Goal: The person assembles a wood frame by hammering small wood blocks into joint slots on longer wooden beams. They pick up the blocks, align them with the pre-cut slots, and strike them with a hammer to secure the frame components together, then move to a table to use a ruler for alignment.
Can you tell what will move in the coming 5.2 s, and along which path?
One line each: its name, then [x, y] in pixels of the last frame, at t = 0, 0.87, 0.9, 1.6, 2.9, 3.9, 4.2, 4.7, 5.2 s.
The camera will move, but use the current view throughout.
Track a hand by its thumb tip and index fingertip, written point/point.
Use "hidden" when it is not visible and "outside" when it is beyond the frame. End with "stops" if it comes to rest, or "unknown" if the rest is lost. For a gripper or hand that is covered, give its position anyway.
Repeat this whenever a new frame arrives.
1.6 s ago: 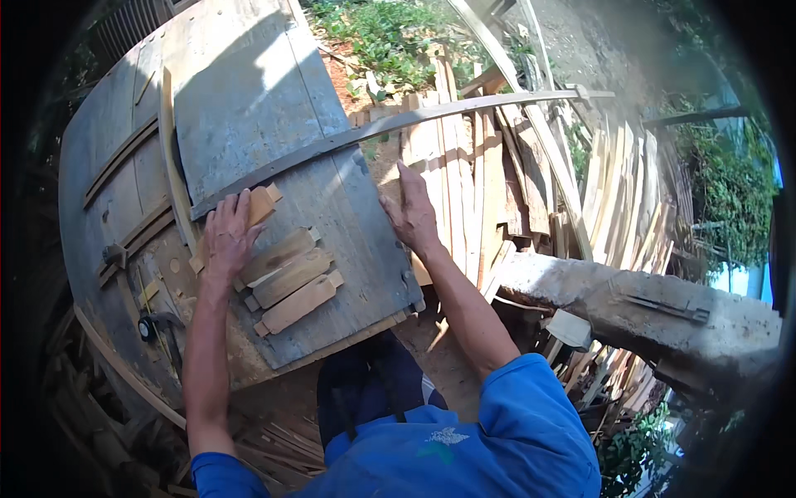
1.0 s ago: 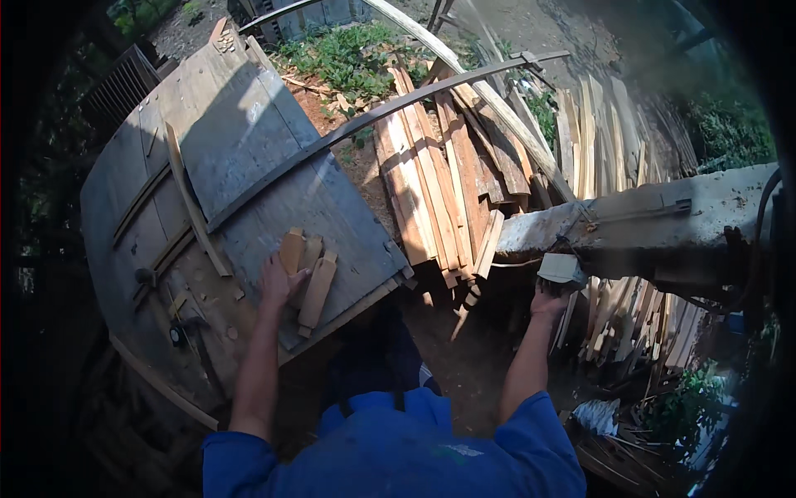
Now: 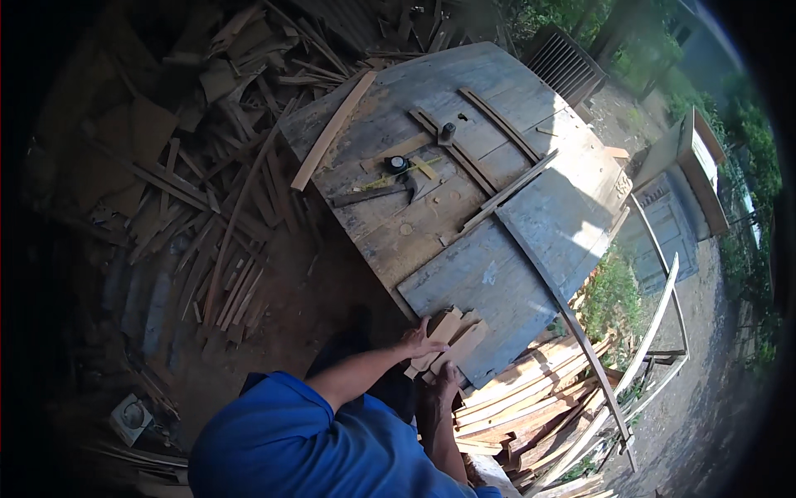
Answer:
bunch of short tenoned wood blocks: [448, 342] hidden hidden hidden hidden [54, 223] [41, 241] [38, 202] [39, 195]
left hand: [449, 349]/[425, 315] [275, 454]/[269, 450] [273, 462]/[268, 459] [243, 456]/[249, 460] [88, 332]/[92, 339] [46, 260]/[48, 263] [42, 242]/[46, 244] [37, 215]/[42, 214] [40, 199]/[43, 199]
right hand: [452, 366]/[447, 361] [288, 364]/[294, 361] [279, 369]/[285, 366] [219, 380]/[224, 370] [106, 302]/[110, 303] [61, 234]/[64, 233] [55, 213]/[57, 214] [39, 196]/[42, 192] [40, 195]/[43, 192]

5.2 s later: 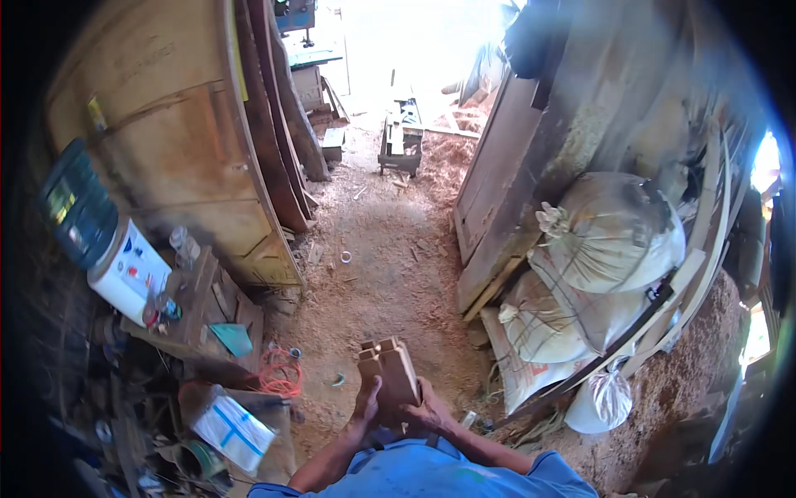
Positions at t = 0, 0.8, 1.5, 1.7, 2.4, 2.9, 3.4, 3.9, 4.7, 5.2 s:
bunch of short tenoned wood blocks: [389, 377] [377, 148] [372, 78] [369, 73] [378, 56] [381, 54] [385, 51] [394, 48] [400, 57] [396, 61]
left hand: [372, 376]/[380, 367] [373, 148]/[371, 154] [366, 80]/[371, 87] [366, 77]/[371, 84] [368, 61]/[371, 69] [380, 53]/[382, 58] [379, 51]/[383, 61] [391, 50]/[392, 56] [402, 58]/[403, 64] [397, 65]/[396, 71]
right hand: [400, 408]/[411, 380] [385, 171]/[393, 166] [373, 80]/[380, 83] [372, 76]/[381, 77] [378, 60]/[390, 61] [376, 57]/[387, 58] [381, 54]/[394, 56] [387, 55]/[399, 58] [396, 57]/[406, 62] [392, 61]/[401, 66]

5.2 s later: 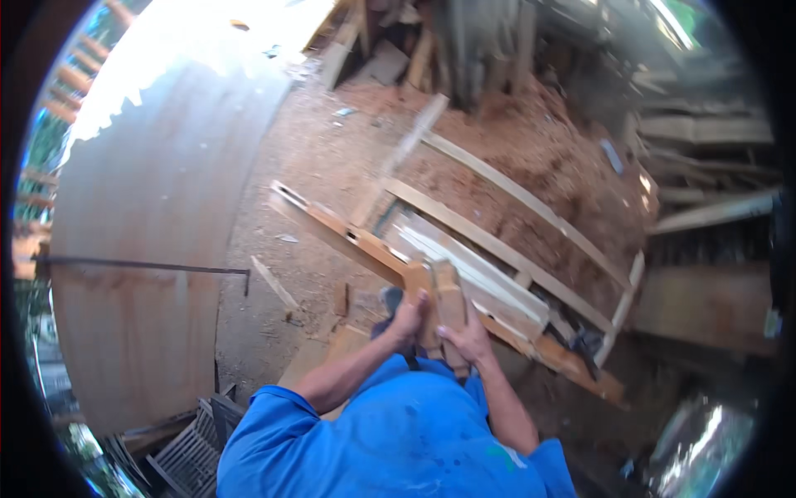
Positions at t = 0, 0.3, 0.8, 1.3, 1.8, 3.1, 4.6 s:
bunch of short tenoned wood blocks: [435, 305] [473, 283] [521, 279] [555, 336] [566, 337] stops
short tenoned wood block: hidden hidden hidden hidden [565, 348] [562, 326] [589, 290]
pale wooden board with mortise slots: [470, 271] [470, 271] [470, 271] [470, 271] [480, 287] [486, 281] [500, 247]
left hand: [423, 290]/[426, 288] [466, 278]/[457, 273] [544, 277]/[524, 272] [572, 324]/[557, 325] [467, 280]/[468, 259] [499, 265]/[471, 262] [516, 269]/[526, 255]
right hand: [439, 331]/[458, 295] [463, 312]/[474, 281] [534, 297]/[525, 279] [570, 343]/[566, 333] [563, 343]/[573, 336] [565, 331]/[557, 325] [577, 292]/[581, 287]

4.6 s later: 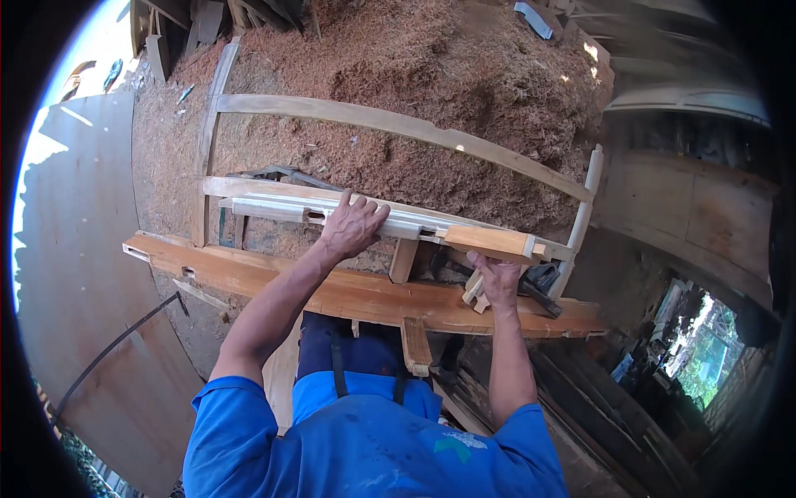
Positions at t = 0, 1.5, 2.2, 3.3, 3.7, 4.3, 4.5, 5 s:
short tenoned wood block: [493, 244] [460, 306] [484, 266] [490, 232] [497, 231] [476, 232] [460, 242] [455, 246]
pale wooden board with mortise slots: [338, 217] [356, 217] [352, 217] [349, 205] [364, 189] [355, 204] stops
left hand: [376, 234]/[384, 210] [377, 233]/[379, 218] [384, 232]/[382, 217] [393, 227]/[390, 209] [403, 210]/[394, 188] [394, 232]/[391, 214] [395, 226]/[394, 216] [412, 245]/[416, 217]
right hand: [472, 254]/[479, 241] [449, 310]/[460, 301] [472, 280]/[487, 262] [473, 242]/[479, 229] [474, 241]/[482, 226] [462, 245]/[467, 234] [452, 251]/[464, 233] [451, 249]/[457, 233]

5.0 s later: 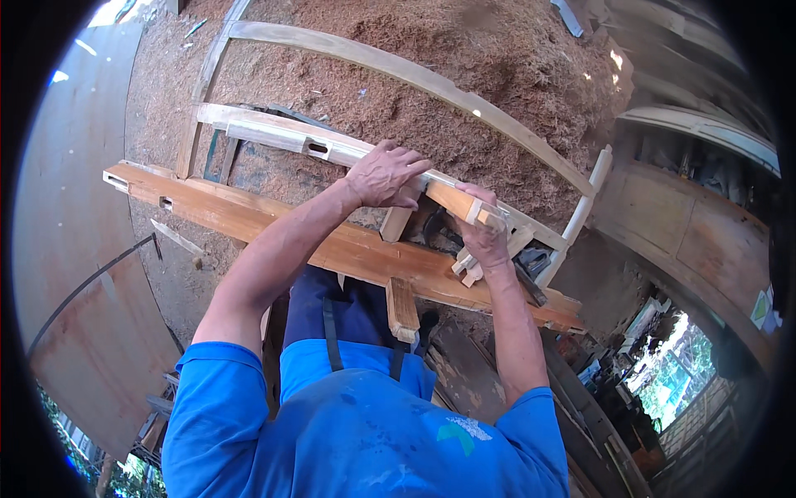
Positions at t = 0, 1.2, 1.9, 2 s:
short tenoned wood block: [461, 204] [425, 206] [440, 193] [437, 198]
pale wooden board with mortise slots: [354, 156] [389, 168] [372, 163] [369, 166]
dark short-handled sledgehammer: [524, 276] [533, 278] [517, 253] [514, 258]
left hand: [412, 199]/[422, 170] [428, 204]/[443, 183] stops
right hand: [457, 208]/[466, 190] [522, 271]/[524, 268] [508, 265]/[532, 249] [507, 268]/[530, 251]

